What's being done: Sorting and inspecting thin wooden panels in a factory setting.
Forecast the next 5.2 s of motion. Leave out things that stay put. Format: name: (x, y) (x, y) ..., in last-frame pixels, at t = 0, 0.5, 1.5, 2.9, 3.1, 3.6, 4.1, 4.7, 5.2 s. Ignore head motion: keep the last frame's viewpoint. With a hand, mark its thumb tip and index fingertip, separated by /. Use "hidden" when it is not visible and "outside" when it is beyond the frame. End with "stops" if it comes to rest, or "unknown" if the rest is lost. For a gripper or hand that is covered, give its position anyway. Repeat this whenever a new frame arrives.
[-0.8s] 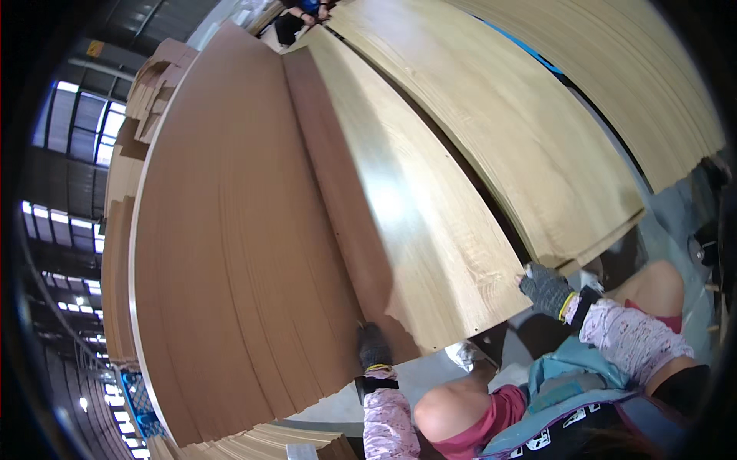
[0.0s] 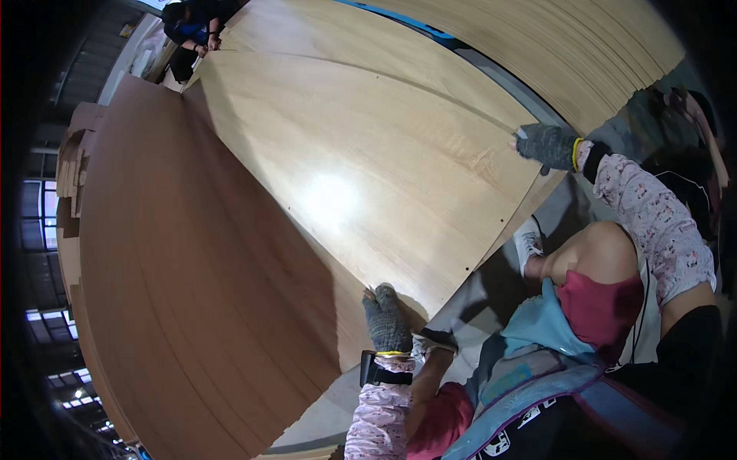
long light wood-grain panel: (351, 172) (356, 170) (374, 138) (365, 106) (358, 100) (331, 82) (313, 86) (301, 82) (282, 77)
left hand: (388, 288)/(386, 292) (409, 270)/(395, 274) (462, 258)/(453, 261) (141, 186)/(157, 177) (323, 111)/(310, 107) (385, 75)/(376, 66) (358, 64)/(345, 62) (396, 88)/(388, 68) (400, 80)/(387, 62)
right hand: (513, 144)/(527, 152) (516, 150)/(524, 153) (555, 133)/(561, 133) (544, 18)/(537, 15) (465, 86)/(459, 75) (456, 106)/(449, 92) (469, 129)/(459, 112) (462, 114)/(454, 102) (435, 96)/(428, 86)

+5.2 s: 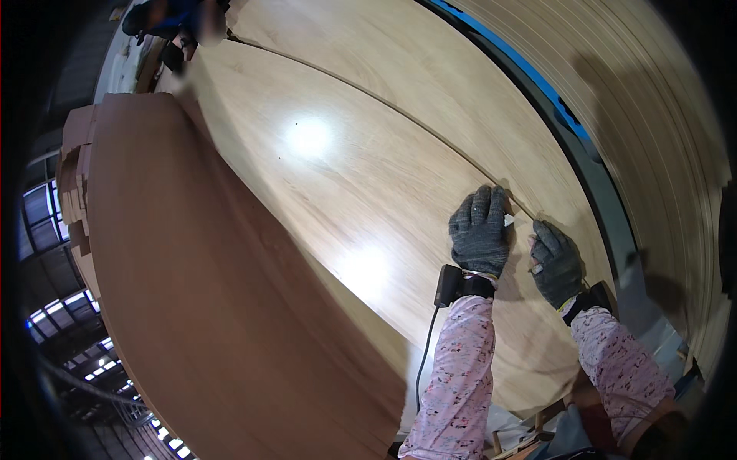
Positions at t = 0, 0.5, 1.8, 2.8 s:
long light wood-grain panel: (351, 190) (356, 216) (408, 110) (382, 120)
left hand: (508, 218)/(500, 187) (508, 201)/(497, 174) (441, 224)/(425, 212) (393, 246)/(401, 237)
right hand: (538, 252)/(536, 235) (544, 262)/(544, 247) (542, 142)/(544, 125) (548, 132)/(549, 119)

